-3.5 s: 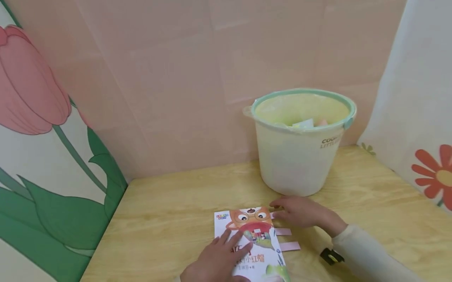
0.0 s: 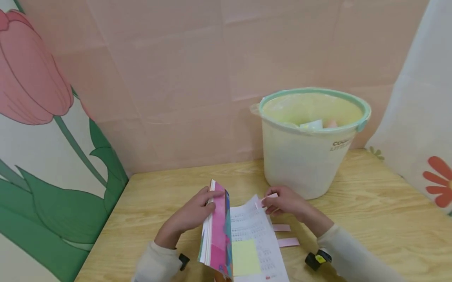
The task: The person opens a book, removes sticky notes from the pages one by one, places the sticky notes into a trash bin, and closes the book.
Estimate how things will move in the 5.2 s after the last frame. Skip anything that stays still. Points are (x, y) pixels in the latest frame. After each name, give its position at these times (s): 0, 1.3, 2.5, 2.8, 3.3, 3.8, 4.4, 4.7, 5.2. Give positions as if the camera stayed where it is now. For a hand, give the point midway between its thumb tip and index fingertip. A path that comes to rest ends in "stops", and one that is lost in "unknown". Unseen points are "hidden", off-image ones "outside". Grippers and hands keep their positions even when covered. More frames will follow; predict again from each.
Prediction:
children's picture book: (242, 243) (220, 245) stops
yellow square sticky note: (246, 257) (246, 257) (246, 257) (246, 257) (246, 257) (241, 263) (239, 255) (239, 252) (237, 246)
pink sticky tab: (267, 199) (274, 210) stops
left hand: (231, 197) (201, 218) (223, 242) (218, 248) (219, 259) (234, 235) (241, 236) stops
right hand: (274, 203) (232, 263) (244, 269) (243, 270) (244, 269) (245, 268) (244, 263) (240, 253) (252, 249)

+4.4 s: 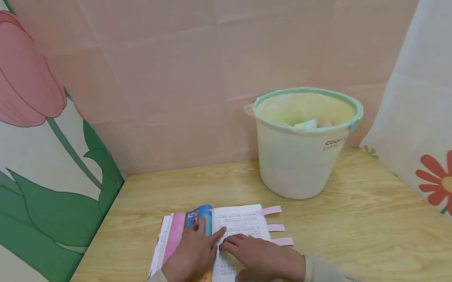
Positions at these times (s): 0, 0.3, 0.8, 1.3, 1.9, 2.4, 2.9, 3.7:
yellow square sticky note: (230, 256) (229, 253) (227, 247) (234, 240) (241, 234) (245, 225) (248, 208) (257, 141)
right hand: (238, 263) (234, 253) (246, 250) (255, 241) (264, 230) (269, 222) (270, 212) (284, 147)

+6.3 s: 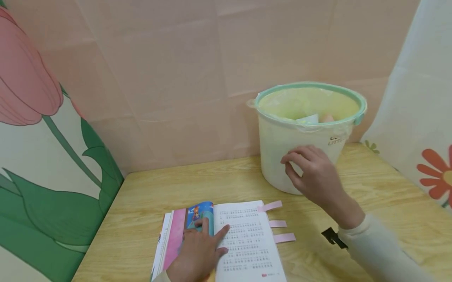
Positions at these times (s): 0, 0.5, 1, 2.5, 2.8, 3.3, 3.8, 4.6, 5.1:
pink sticky tab: (270, 206) (270, 206) hidden (273, 204) (271, 199) (263, 196) (227, 193) (224, 210) (224, 210)
left hand: (241, 238) (241, 237) (245, 243) (246, 241) (245, 241) (242, 240) (235, 224) (218, 224) (218, 224)
right hand: (297, 164) (278, 205) (277, 210) (282, 209) (279, 206) (271, 202) (239, 200) (225, 206) (224, 206)

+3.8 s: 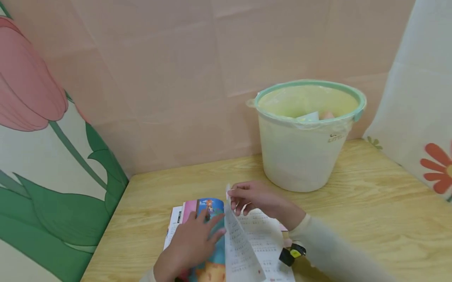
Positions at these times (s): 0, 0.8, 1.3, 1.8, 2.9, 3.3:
pink sticky tab: (229, 192) (226, 208) (226, 209) (226, 207) (258, 168) (273, 146)
left hand: (237, 222) (221, 223) (221, 222) (221, 222) (235, 228) (238, 236)
right hand: (241, 198) (227, 205) (227, 205) (229, 204) (264, 164) (278, 143)

